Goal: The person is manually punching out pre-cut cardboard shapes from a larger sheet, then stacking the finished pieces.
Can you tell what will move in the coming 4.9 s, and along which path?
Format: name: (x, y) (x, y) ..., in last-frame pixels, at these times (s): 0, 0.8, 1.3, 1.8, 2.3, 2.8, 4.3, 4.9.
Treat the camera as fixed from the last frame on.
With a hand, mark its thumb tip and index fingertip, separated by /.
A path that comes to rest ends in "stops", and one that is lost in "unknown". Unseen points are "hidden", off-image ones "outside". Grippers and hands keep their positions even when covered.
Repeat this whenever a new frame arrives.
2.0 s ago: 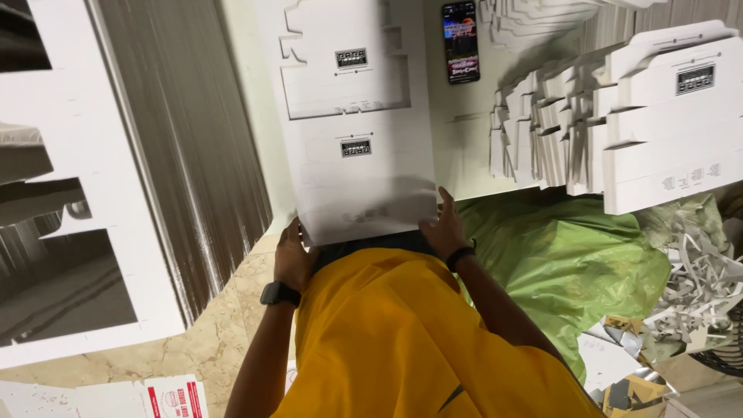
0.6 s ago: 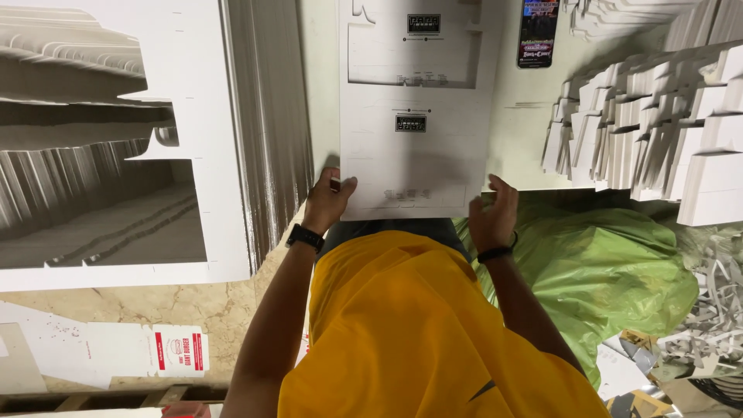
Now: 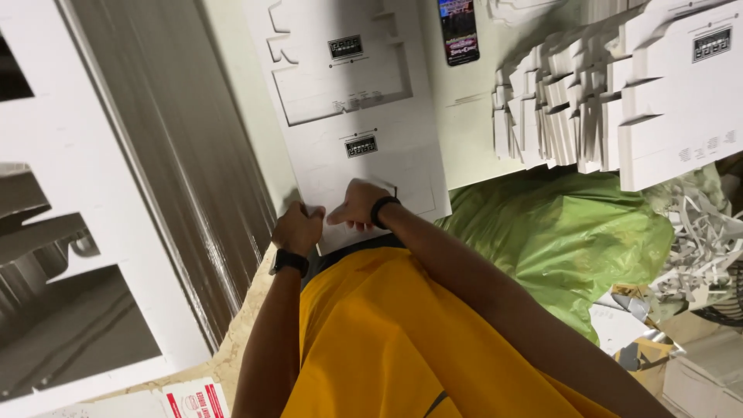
left hand: (326, 208)/(309, 216) (324, 209)/(307, 219) (321, 211)/(310, 220) (320, 220)/(312, 227) (331, 208)/(319, 225) (355, 228)/(345, 247) (366, 228)/(368, 238) (368, 226)/(370, 229)
right hand: (327, 222)/(350, 226) (320, 215)/(342, 224) (325, 214)/(344, 222) (320, 213)/(345, 221) (334, 210)/(348, 221) (335, 215)/(354, 227) (372, 222)/(393, 224) (372, 222)/(393, 223)

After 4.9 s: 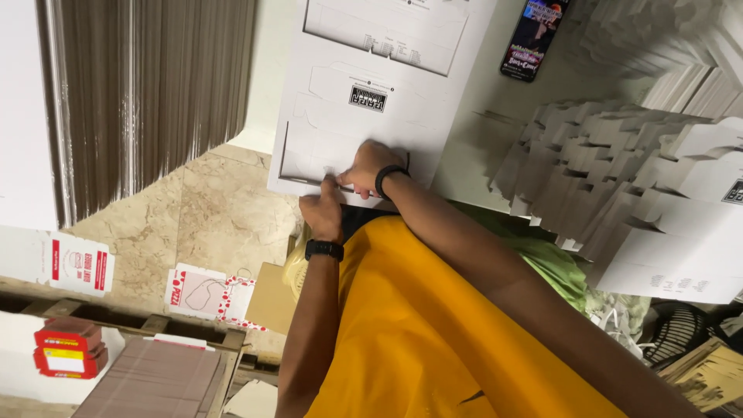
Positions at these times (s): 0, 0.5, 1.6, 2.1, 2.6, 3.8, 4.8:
left hand: (333, 183)/(333, 187) (340, 190)/(343, 189) (296, 168)/(271, 164) (288, 170)/(259, 158) (392, 189)/(431, 121) (407, 180)/(420, 103) (351, 81)/(355, 39)
right hand: (337, 180)/(358, 194) (342, 178)/(356, 193) (340, 183)/(357, 191) (439, 185)/(436, 197) (431, 186)/(412, 190) (404, 166)/(406, 188) (409, 191)/(438, 171)

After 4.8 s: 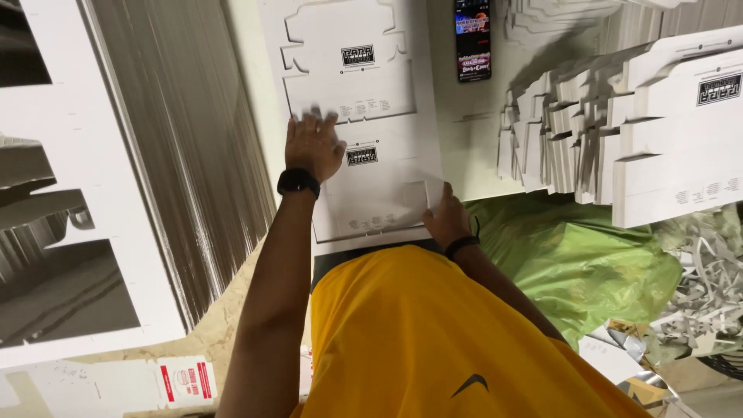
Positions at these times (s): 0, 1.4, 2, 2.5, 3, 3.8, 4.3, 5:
left hand: (345, 146)/(335, 115) (361, 153)/(343, 136) (349, 128)/(353, 142) (342, 133)/(349, 143) (359, 152)/(351, 142) (363, 122)/(356, 130) (359, 142)/(355, 147) (337, 154)/(336, 148)
right hand: (428, 211)/(445, 184) (357, 147)/(354, 170) (361, 151)/(356, 173) (358, 146)/(354, 170) (355, 149)/(353, 171) (357, 146)/(353, 168) (358, 150)/(352, 167) (348, 151)/(350, 168)

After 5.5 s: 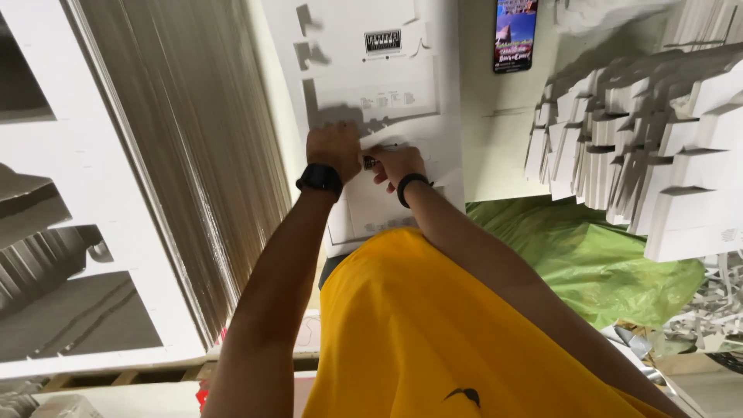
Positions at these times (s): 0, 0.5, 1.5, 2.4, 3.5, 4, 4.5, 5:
white die-cut cardboard sheet: (376, 125) (374, 124) (383, 124) (387, 108) stops
left hand: (357, 155)/(351, 141) (342, 146)/(341, 132) (330, 163)/(326, 159) (327, 163)/(321, 154) (327, 161)/(317, 151) (327, 163)/(316, 153) (331, 174)/(320, 156) (333, 176)/(325, 168)
right hand: (370, 150)/(370, 169) (361, 149)/(370, 170) (336, 164)/(349, 175) (333, 173)/(353, 191) (334, 154)/(354, 180) stops

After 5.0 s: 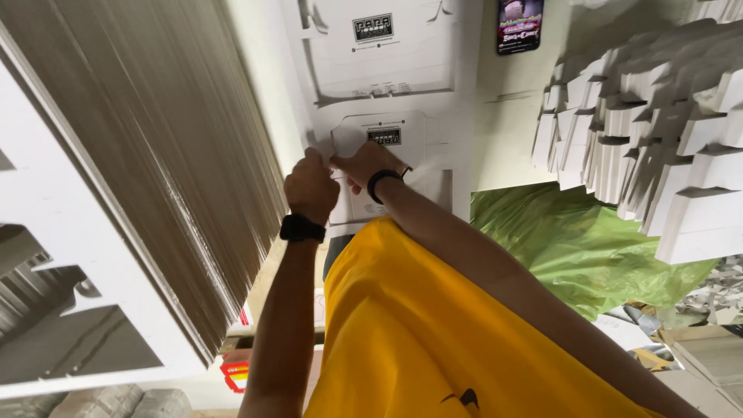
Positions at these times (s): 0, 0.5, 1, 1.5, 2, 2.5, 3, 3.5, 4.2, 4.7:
left hand: (328, 174)/(319, 166) (330, 176)/(315, 159) (319, 167)/(312, 158) (319, 167)/(311, 161) (336, 173)/(326, 171) (328, 152)/(310, 146) (336, 168)/(320, 144) (328, 161)/(310, 148) (325, 159)/(311, 132) (332, 159)/(318, 140)
right hand: (323, 157)/(347, 184) (318, 164)/(347, 184) (321, 168)/(343, 187) (320, 163)/(343, 184) (337, 162)/(348, 182) (339, 155)/(346, 180) (330, 152)/(343, 180) (341, 163)/(346, 180) (319, 168)/(344, 185) (321, 170)/(342, 188)

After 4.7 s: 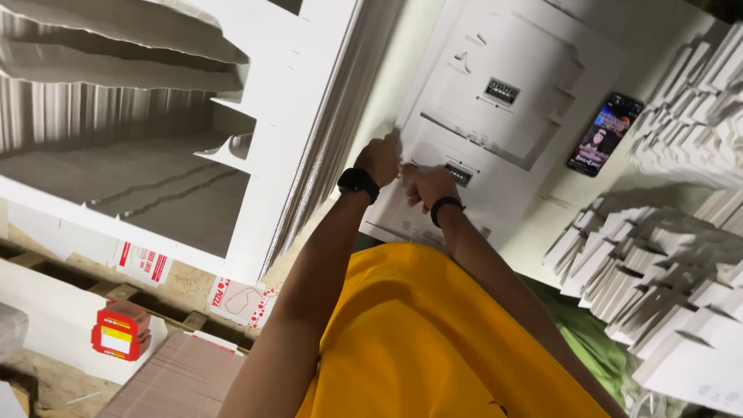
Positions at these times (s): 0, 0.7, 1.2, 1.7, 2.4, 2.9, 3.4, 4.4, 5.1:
left hand: (399, 166)/(393, 145) (405, 170)/(399, 151) (390, 190)/(384, 165) (420, 188)/(403, 139) (403, 226)/(397, 211) (357, 217)/(362, 182) (371, 213)/(370, 184) (487, 196)/(468, 134) (493, 187)/(467, 122)
right hand: (399, 168)/(405, 193) (410, 177)/(405, 189) (390, 207)/(412, 216) (403, 200)/(414, 207) (410, 189)/(414, 204) (505, 220)/(513, 221) (494, 220)/(509, 217) (495, 196)/(501, 198) (506, 184)/(499, 190)

